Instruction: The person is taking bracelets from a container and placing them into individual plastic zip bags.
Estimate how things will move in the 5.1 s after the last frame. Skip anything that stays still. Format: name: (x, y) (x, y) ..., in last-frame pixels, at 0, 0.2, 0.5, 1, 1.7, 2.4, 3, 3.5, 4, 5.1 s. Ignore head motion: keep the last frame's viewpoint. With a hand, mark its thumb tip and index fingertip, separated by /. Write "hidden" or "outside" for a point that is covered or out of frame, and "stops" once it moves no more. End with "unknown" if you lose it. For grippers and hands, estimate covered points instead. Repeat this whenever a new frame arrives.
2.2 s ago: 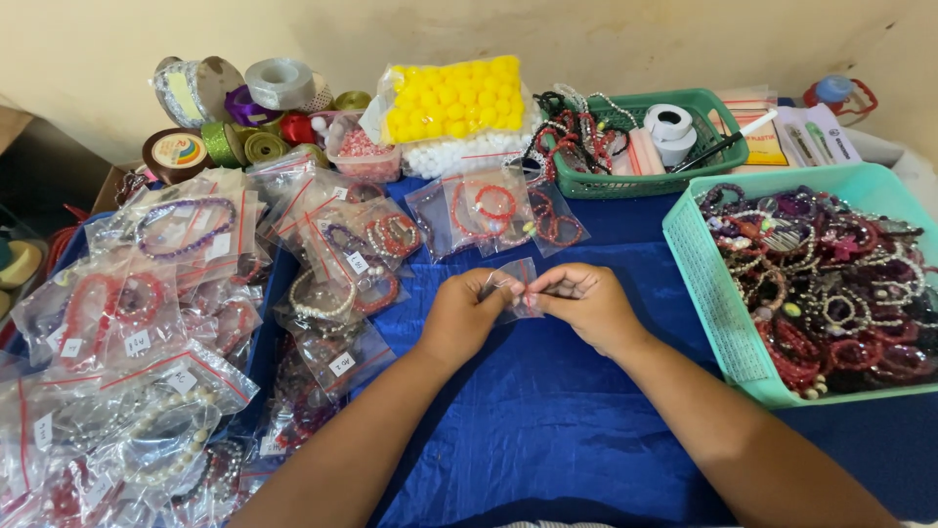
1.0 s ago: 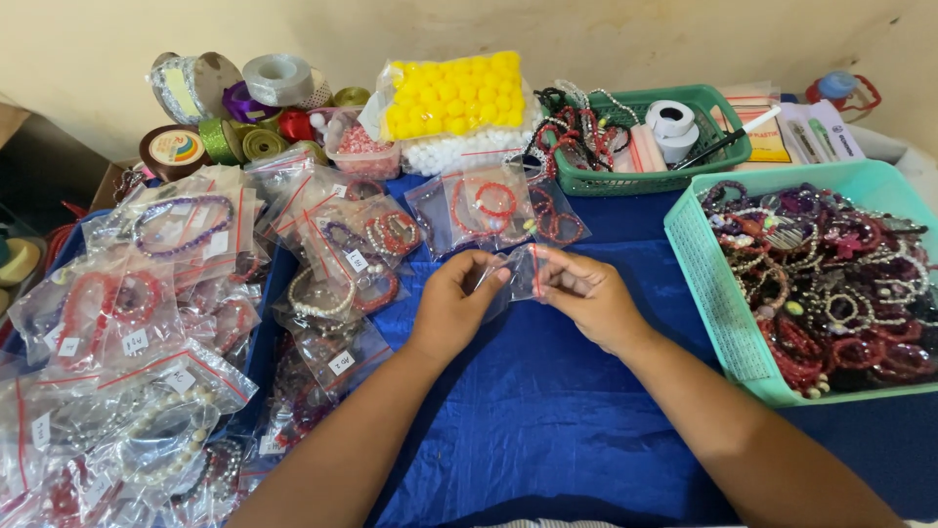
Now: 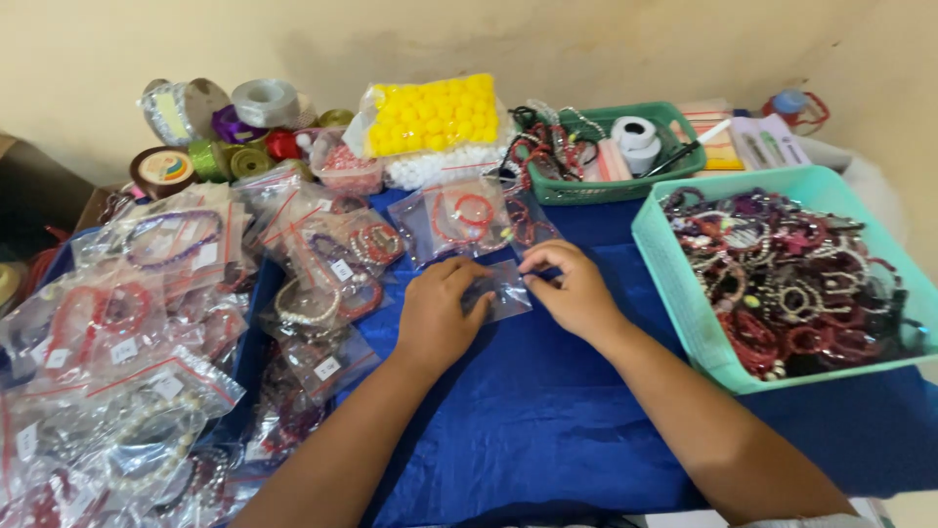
pink bead bracelet with yellow charm: hidden hidden hidden hidden (753, 265) (745, 263) (727, 257) (642, 260) (515, 304) (499, 310)
left hand: (492, 299)/(486, 277) (507, 326)/(512, 291) (549, 334)/(555, 295) (703, 291)/(715, 260) (724, 265)/(725, 258) (718, 261)/(730, 255) (706, 252)/(701, 246) (626, 259)/(614, 251) (520, 287)/(515, 289) (478, 294)/(485, 279)
right hand: (528, 280)/(528, 271) (525, 302)/(523, 282) (570, 305)/(568, 278) (725, 269)/(720, 250) (743, 285)/(753, 281) (745, 282)/(752, 271) (730, 250)/(731, 242) (626, 249)/(623, 240) (521, 275)/(517, 270) (500, 295)/(497, 275)

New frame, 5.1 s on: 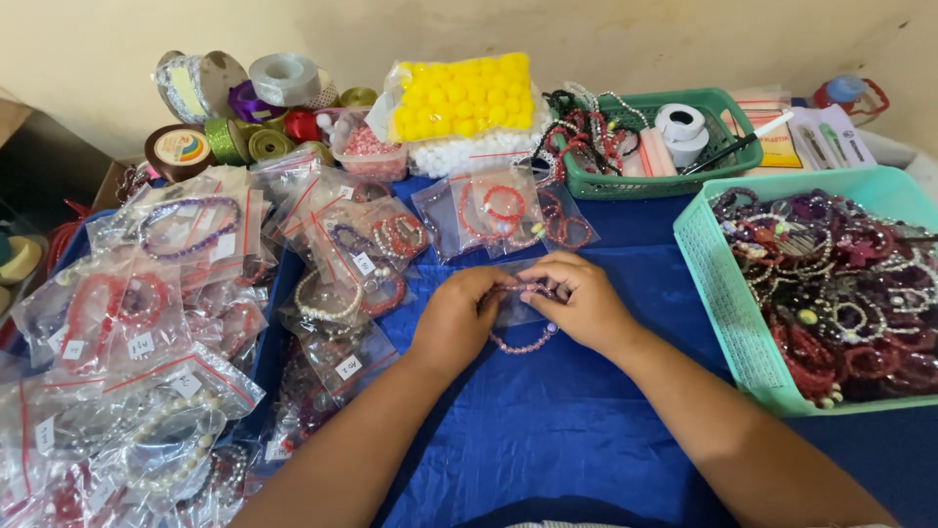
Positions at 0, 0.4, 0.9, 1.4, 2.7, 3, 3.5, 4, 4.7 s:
small clear plastic zip bag: (516, 307) (516, 307) (516, 307) (516, 307) (499, 291) (498, 278) (504, 285) stops
pink bead bracelet with yellow charm: (523, 317) (525, 313) (523, 303) (523, 304) (549, 296) stops
left hand: (500, 298)/(509, 283) (512, 309)/(507, 275) (504, 294)/(507, 271) (511, 309)/(509, 279) (487, 297)/(482, 281) (485, 272)/(487, 264) (523, 316)/(513, 240) (526, 320)/(515, 248) (520, 317)/(507, 245)
right hand: (524, 299)/(522, 278) (535, 283)/(537, 272) (541, 273)/(539, 264) (543, 278)/(539, 258) (550, 276)/(542, 262) (537, 274)/(534, 254) (534, 281)/(536, 278) (528, 283)/(534, 280) (577, 298)/(547, 272)

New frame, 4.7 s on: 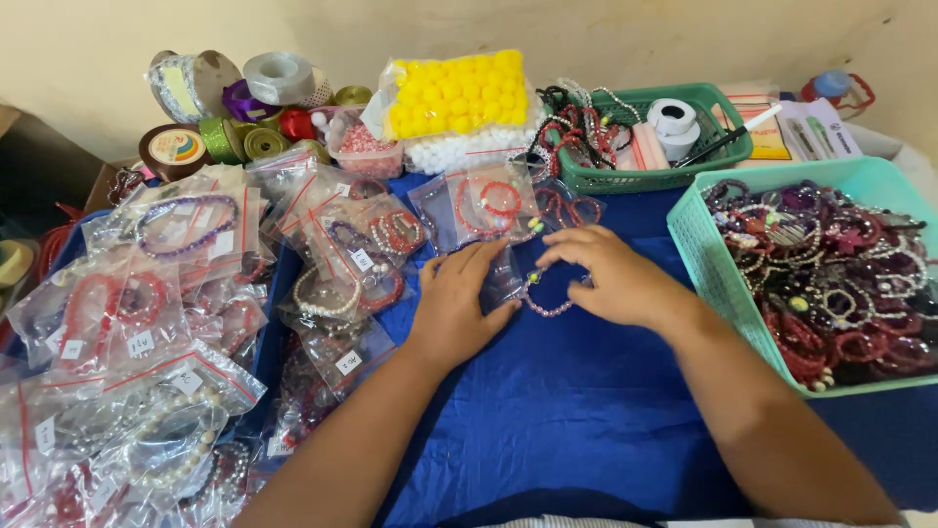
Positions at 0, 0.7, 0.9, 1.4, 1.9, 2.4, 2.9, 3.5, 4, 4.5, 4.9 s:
small clear plastic zip bag: (497, 283) (497, 288) (497, 288) (501, 291) (501, 294) (502, 295) (503, 294) (510, 297) (505, 327) (525, 320) (527, 315)
pink bead bracelet with yellow charm: (551, 290) (553, 280) (553, 274) (546, 272) (540, 284) (548, 284) (541, 290) (535, 287) (532, 288) (539, 270) (542, 264)
left hand: (517, 311)/(502, 239) (518, 319)/(503, 246) (520, 322)/(502, 247) (528, 323)/(505, 252) (528, 324)/(510, 257) (528, 328)/(512, 257) (530, 327)/(513, 257) (542, 320)/(514, 248) (530, 291)/(526, 284) (532, 278)/(528, 267) (530, 274)/(526, 260)
right hand: (572, 291)/(543, 266) (568, 294)/(565, 286) (570, 286)/(568, 273) (541, 288)/(544, 279) (535, 307)/(527, 299) (562, 317)/(538, 246) (554, 299)/(547, 284) (538, 294)/(540, 274) (545, 287)/(540, 279) (567, 242)/(567, 222) (569, 239)/(564, 224)

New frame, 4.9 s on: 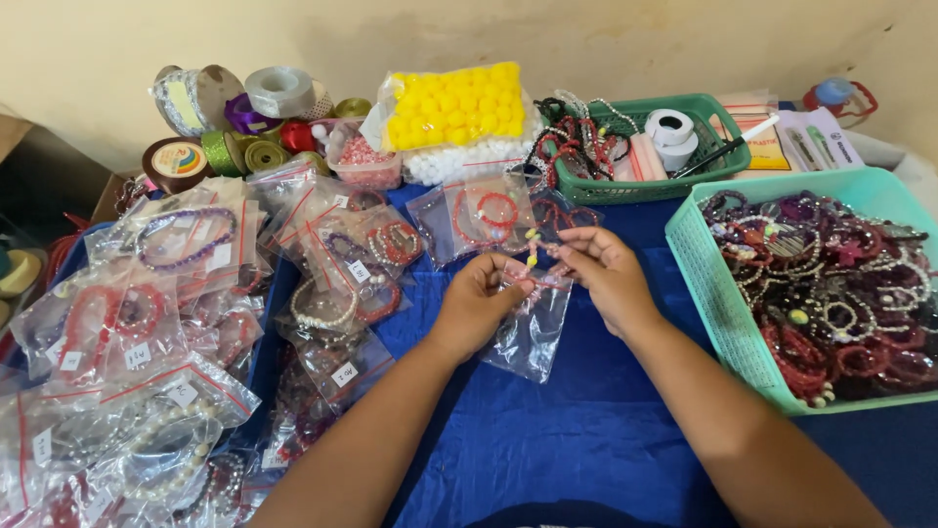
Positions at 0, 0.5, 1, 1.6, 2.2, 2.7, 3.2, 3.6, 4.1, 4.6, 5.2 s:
pink bead bracelet with yellow charm: (539, 276) (540, 279) (536, 288) (534, 294) (540, 293) (534, 299) (536, 299) (533, 304) (539, 326) (531, 326) (527, 320)
left hand: (528, 285)/(524, 272) (529, 285)/(528, 257) (529, 287)/(526, 248) (526, 284)/(523, 250) (523, 290)/(513, 248) (519, 283)/(513, 253) (516, 275)/(518, 254) (510, 275)/(510, 258) (524, 288)/(526, 276) (517, 276)/(518, 262) (503, 260)/(504, 242)
right hand: (566, 250)/(561, 236) (566, 253)/(552, 242) (554, 264)/(543, 252) (548, 271)/(544, 260) (544, 278)/(547, 257) (546, 278)/(539, 266) (551, 274)/(551, 259) (554, 274)/(551, 249) (551, 277)/(548, 266) (547, 278)/(540, 263) (541, 278)/(535, 268)

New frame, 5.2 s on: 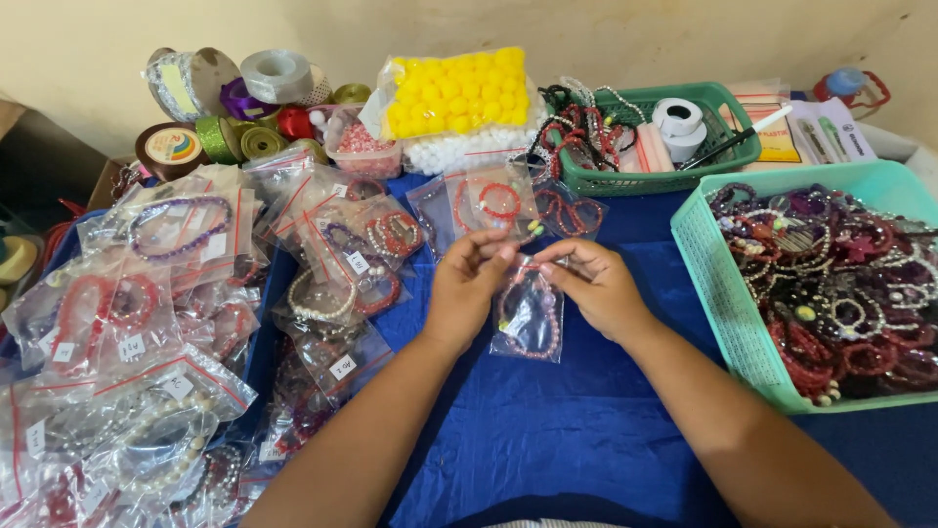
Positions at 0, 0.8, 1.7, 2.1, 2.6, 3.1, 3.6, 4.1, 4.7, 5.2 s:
small clear plastic zip bag: (528, 311) (527, 312) (525, 308) (523, 309) (536, 302) (549, 302) (552, 309) (537, 309) stops
pink bead bracelet with yellow charm: (529, 314) (528, 318) (526, 314) (524, 315) (538, 309) (549, 311) (552, 318) (538, 319) stops
left hand: (506, 251)/(508, 233) (525, 272)/(531, 270) (529, 269)/(530, 268) (528, 269)/(531, 266) (526, 267)/(531, 263) (517, 265)/(523, 264) (527, 273)/(529, 268) stops

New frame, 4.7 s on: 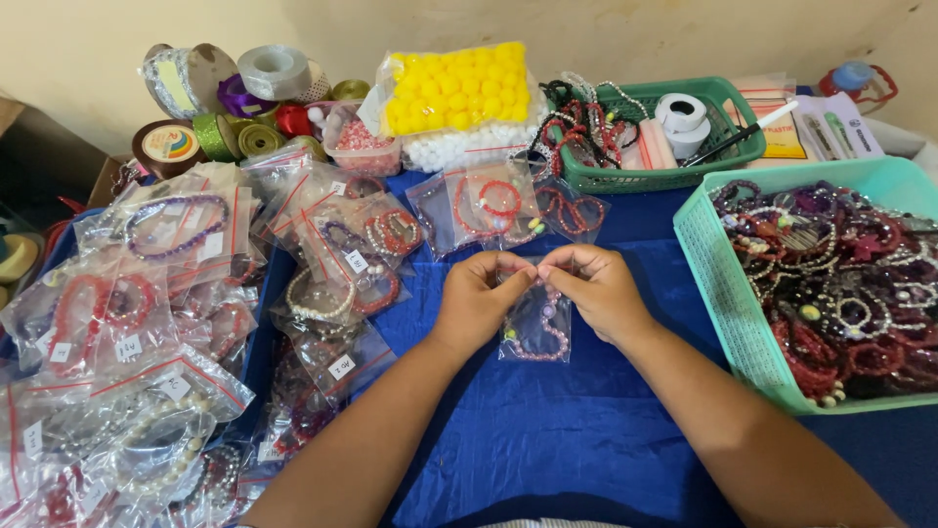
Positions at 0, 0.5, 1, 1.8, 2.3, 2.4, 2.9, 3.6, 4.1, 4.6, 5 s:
small clear plastic zip bag: (535, 309) (537, 310) (535, 310) (549, 307) (555, 308) (552, 308) (537, 302) (532, 276) (511, 226) (490, 205) (485, 203)
pink bead bracelet with yellow charm: (536, 318) (538, 317) (536, 316) (549, 314) (555, 317) (552, 317) (538, 309) (535, 281) (515, 236) (492, 214) (487, 210)
left hand: (532, 274)/(533, 271) (529, 272)/(532, 269) (530, 274)/(532, 268) (528, 269)/(532, 268) (525, 271)/(529, 271) (522, 269)/(527, 268) (522, 265)/(525, 266) (524, 276)/(523, 254) (491, 237)/(473, 197) (464, 213)/(456, 177) (460, 212)/(450, 182)
right hand: (545, 270)/(540, 269) (547, 270)/(543, 263) (548, 268)/(541, 266) (549, 269)/(546, 264) (549, 266)/(542, 266) (547, 267)/(541, 267) (554, 262)/(547, 258) (565, 244)/(558, 234) (537, 238)/(539, 230) (501, 198)/(500, 188) (498, 198)/(498, 183)

